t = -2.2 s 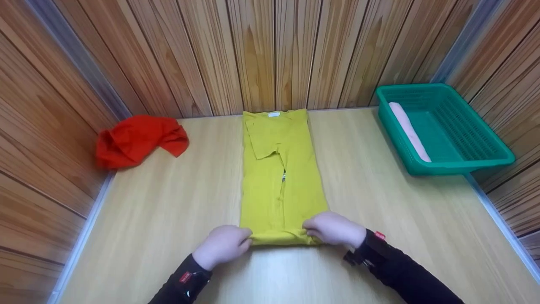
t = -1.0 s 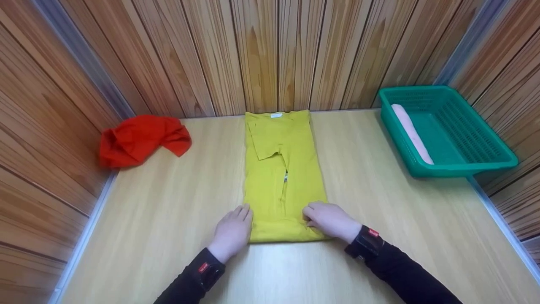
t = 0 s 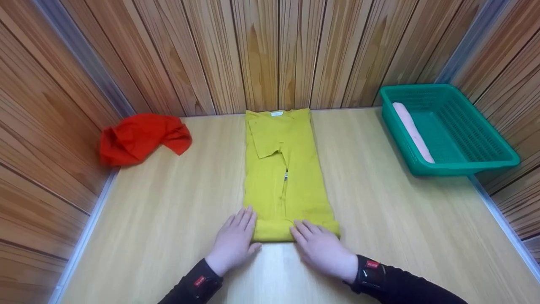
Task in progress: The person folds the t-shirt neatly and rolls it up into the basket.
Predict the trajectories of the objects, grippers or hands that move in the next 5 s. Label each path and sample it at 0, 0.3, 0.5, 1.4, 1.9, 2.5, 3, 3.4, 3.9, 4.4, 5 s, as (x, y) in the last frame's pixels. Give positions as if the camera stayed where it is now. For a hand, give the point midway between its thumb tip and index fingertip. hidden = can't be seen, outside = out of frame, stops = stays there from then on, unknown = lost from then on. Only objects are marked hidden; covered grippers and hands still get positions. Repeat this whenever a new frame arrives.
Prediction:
left hand: (262, 229) (261, 229) (260, 228) (257, 242) (257, 225) (255, 212) (258, 213) (262, 221) (263, 222) (262, 222) (259, 228)
right hand: (299, 242) (296, 236) (299, 227) (302, 235) (300, 222) (299, 216) (300, 216) (301, 230) (303, 225) stops

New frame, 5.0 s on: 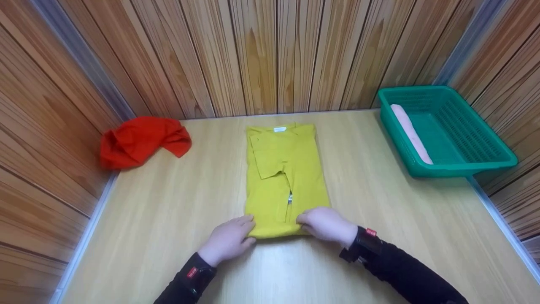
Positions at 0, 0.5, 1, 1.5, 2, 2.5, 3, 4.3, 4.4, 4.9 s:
left hand: (258, 230) (258, 214) (257, 212) (255, 211) (254, 211) (256, 214) (254, 211) (256, 215) (255, 214) (253, 212)
right hand: (303, 228) (305, 212) (303, 207) (303, 206) (304, 218) (305, 217) (307, 213) (308, 208) (308, 207) (310, 203)

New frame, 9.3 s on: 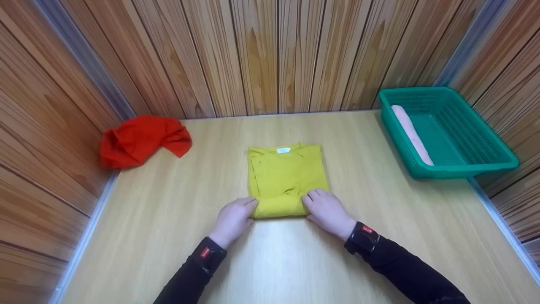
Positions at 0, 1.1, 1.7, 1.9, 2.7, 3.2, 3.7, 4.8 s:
yellow t-shirt: (287, 182) (288, 191) (288, 190) (287, 190) (288, 188) (288, 187) (288, 197) (287, 197)

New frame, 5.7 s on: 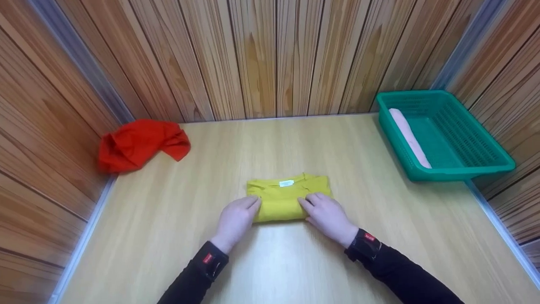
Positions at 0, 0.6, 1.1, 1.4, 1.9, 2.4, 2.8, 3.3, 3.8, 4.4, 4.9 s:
yellow t-shirt: (287, 198) (288, 197) (288, 212) (287, 212) (287, 211) (288, 210) (288, 210) (287, 210) (287, 212) (289, 214) (328, 179)
left hand: (261, 205) (261, 208) (260, 212) (260, 208) (259, 204) (260, 201) (260, 203) (259, 204) (259, 204) (260, 201) (245, 205)
right hand: (306, 209) (308, 204) (307, 209) (306, 203) (306, 199) (307, 198) (306, 198) (295, 208) (298, 216) (296, 211) (346, 181)

